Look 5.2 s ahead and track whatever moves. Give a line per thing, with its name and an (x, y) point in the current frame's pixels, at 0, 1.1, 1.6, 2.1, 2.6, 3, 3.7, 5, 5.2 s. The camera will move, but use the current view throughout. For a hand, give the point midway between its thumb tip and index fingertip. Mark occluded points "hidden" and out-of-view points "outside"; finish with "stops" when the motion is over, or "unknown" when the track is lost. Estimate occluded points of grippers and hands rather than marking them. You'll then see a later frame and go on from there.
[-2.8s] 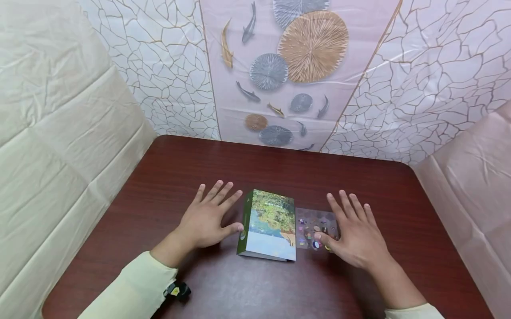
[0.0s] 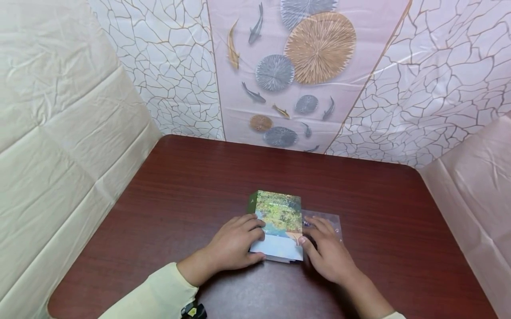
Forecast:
notebook with green painted cover: (275, 226) (272, 222) (272, 221) (270, 222) (265, 224) (258, 221) (253, 221) stops
left hand: (269, 247) (269, 242) (269, 243) (270, 234) (252, 220) (234, 215) (221, 228) (230, 221) (234, 220)
right hand: (305, 232) (290, 237) (286, 246) stops

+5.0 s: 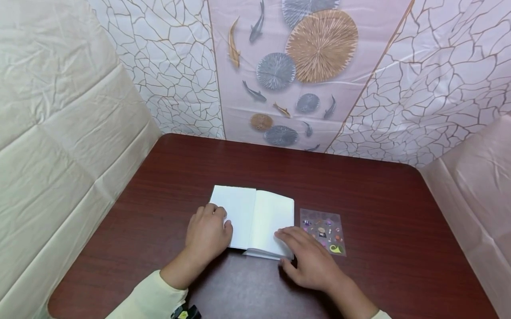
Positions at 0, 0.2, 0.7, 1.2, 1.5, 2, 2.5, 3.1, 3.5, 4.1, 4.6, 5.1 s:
clear sticker sheet: (322, 232) (322, 232) (322, 232) (322, 232) (322, 232) (322, 232) (320, 231) (320, 232) (318, 233) (317, 228) (315, 223) (311, 224)
left hand: (231, 220) (235, 220) (245, 220) (265, 230) (279, 238) (289, 245) (294, 249) (300, 251) (298, 250) (298, 246) (297, 236) (297, 228)
right hand: (283, 245) (284, 244) (296, 235) (309, 231) (318, 230) (335, 230) (337, 236) (336, 239) (335, 236) (335, 233) stops

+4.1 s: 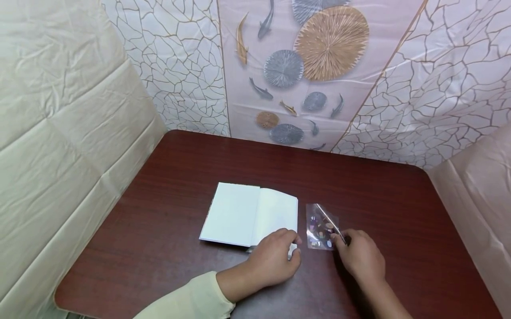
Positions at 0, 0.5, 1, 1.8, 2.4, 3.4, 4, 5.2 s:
clear sticker sheet: (323, 228) (321, 223) (317, 224) (310, 229) (310, 230) (312, 234) (312, 236) (311, 249)
small purple sticker: (312, 218) (312, 212) (309, 212) (301, 218) (302, 221) (306, 226) (306, 230) hidden
left hand: (302, 245) (302, 236) (302, 227) (302, 225) (303, 227) (307, 232) (309, 235) (312, 240)
right hand: (340, 233) (339, 230) (337, 231) (330, 236) (327, 234) (316, 234) (314, 234) (317, 238)

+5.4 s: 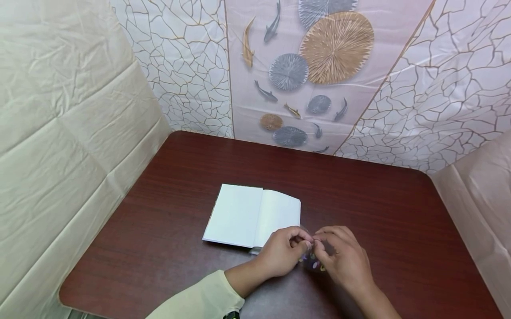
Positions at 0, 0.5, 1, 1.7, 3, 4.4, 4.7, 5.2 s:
clear sticker sheet: (315, 251) (314, 253) (314, 254) (316, 254) (317, 249) (315, 240) stops
left hand: (315, 242) (314, 241) (315, 243) (314, 243) (310, 237) (305, 230) stops
right hand: (321, 240) (318, 241) (319, 243) (322, 242) (328, 235) (333, 234) (337, 234) (338, 236)

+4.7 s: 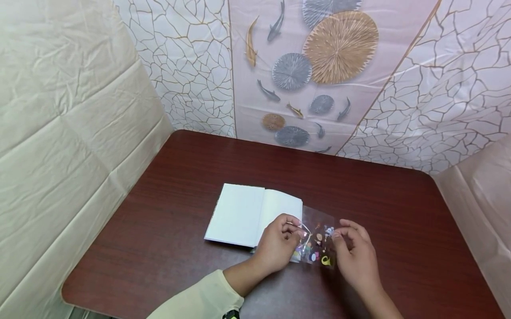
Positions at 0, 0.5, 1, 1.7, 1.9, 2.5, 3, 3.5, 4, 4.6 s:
clear sticker sheet: (316, 237) (320, 238) (325, 236) (326, 244) (325, 243) stops
small purple sticker: (303, 229) (303, 228) (304, 230) (300, 231) (300, 231) (301, 231) (310, 234) (313, 237) (309, 238) (307, 241)
left hand: (305, 228) (304, 228) (302, 228) (301, 229) (302, 229) (306, 230) (316, 235) (317, 239) (310, 238) (306, 242)
right hand: (339, 234) (341, 236) (349, 235) (348, 239) (349, 238) (348, 236) (338, 235) (325, 241) (319, 242) (313, 242)

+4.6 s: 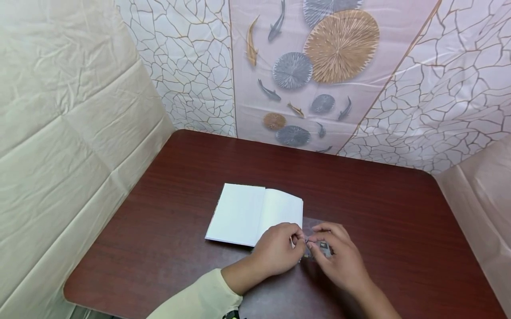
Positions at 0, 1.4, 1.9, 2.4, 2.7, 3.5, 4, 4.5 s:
small purple sticker: (307, 240) (311, 208) (308, 203) (303, 200) (300, 201) (296, 202) stops
left hand: (307, 242) (295, 242) stops
right hand: (314, 242) (320, 209) (317, 202) (312, 200) (309, 201) (306, 203) stops

